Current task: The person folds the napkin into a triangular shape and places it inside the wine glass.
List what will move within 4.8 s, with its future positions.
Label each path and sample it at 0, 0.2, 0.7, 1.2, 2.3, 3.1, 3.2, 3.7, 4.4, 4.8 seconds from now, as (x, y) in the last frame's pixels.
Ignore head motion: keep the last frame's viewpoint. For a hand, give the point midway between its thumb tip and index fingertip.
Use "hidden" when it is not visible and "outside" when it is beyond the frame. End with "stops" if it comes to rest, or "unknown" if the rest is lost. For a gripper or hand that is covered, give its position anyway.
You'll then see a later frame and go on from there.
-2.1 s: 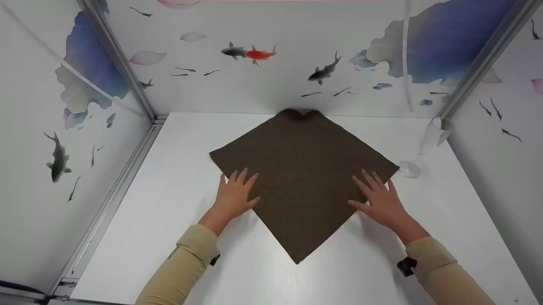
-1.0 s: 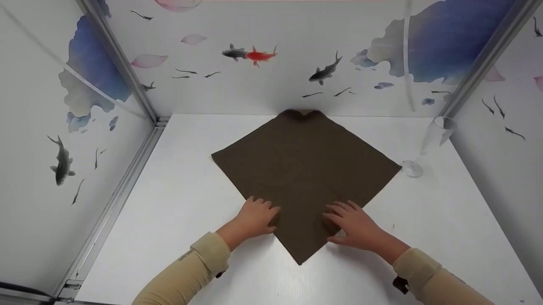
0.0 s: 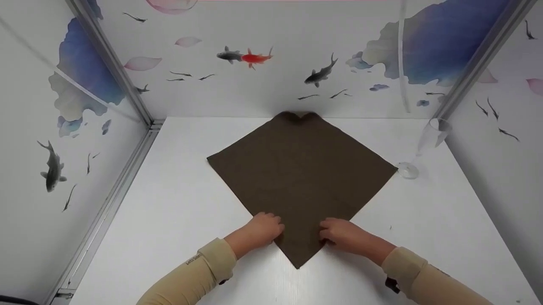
left hand: (280, 234) (281, 232) (281, 230) (281, 225) (279, 220) (279, 214) (277, 213) (275, 213) (274, 215) (271, 216)

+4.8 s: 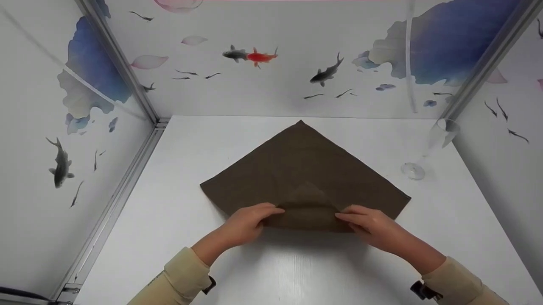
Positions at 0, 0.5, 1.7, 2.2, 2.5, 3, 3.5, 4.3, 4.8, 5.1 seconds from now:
brown cloth napkin: (303, 185) (303, 178) (300, 174) (299, 171) stops
left hand: (275, 215) (275, 198) (274, 151) (276, 142) (276, 138) (277, 137) (280, 141) (284, 140) (291, 145) (293, 149)
right hand: (346, 222) (348, 203) (336, 149) (333, 142) (333, 139) (330, 139) (328, 143) (321, 143) (318, 150) unknown

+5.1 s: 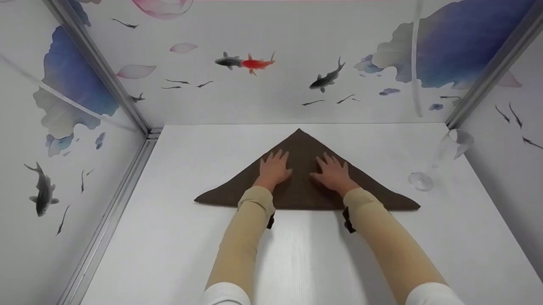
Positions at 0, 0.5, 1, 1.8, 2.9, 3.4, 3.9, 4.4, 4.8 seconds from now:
left hand: (294, 161) (296, 174) (299, 190) (300, 200) unknown

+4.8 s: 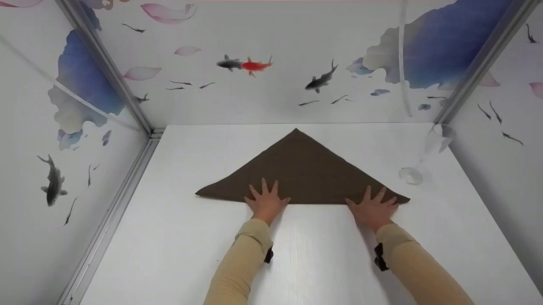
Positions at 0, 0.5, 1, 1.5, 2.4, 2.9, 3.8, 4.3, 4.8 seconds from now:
left hand: (289, 191) (268, 189) (254, 189) (248, 189) (250, 184) (250, 186) (254, 181) stops
right hand: (361, 194) (361, 194) (360, 193) (359, 194) (365, 197) (367, 201) (363, 212) (357, 214) (351, 222)

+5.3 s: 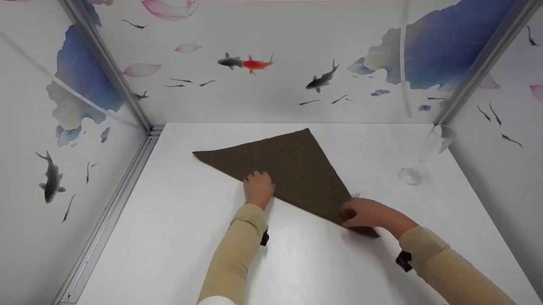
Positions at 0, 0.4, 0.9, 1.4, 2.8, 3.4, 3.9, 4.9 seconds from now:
brown cloth napkin: (291, 171) (291, 171) (291, 171) (291, 170) (284, 166) (281, 165) (279, 166) (271, 169)
left hand: (272, 181) (286, 187) (300, 193) (298, 194) (279, 189) (282, 195) (290, 208) (276, 216)
right hand: (345, 219) (350, 213) (351, 214) (346, 217) (315, 222) (305, 223) (300, 223) (305, 201)

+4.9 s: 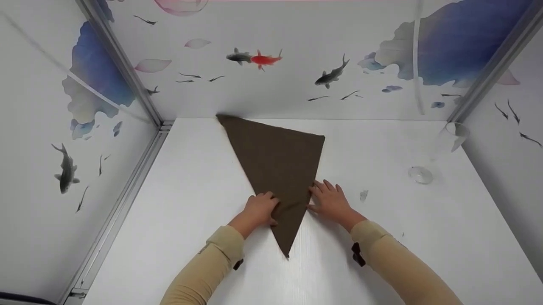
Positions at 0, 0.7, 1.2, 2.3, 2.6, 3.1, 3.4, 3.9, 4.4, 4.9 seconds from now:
brown cloth napkin: (278, 165) (269, 167) (263, 168) (261, 167) (264, 168) (271, 168) (277, 168) (282, 169) (286, 169) (289, 172)
left hand: (282, 212) (260, 212) (249, 208) (239, 201) (238, 199) (240, 195) (242, 194) (246, 190) (252, 188) (258, 190)
right hand: (312, 197) (305, 196) (302, 189) (299, 183) (301, 186) (303, 191) (304, 194) (304, 201) (304, 206) (301, 211)

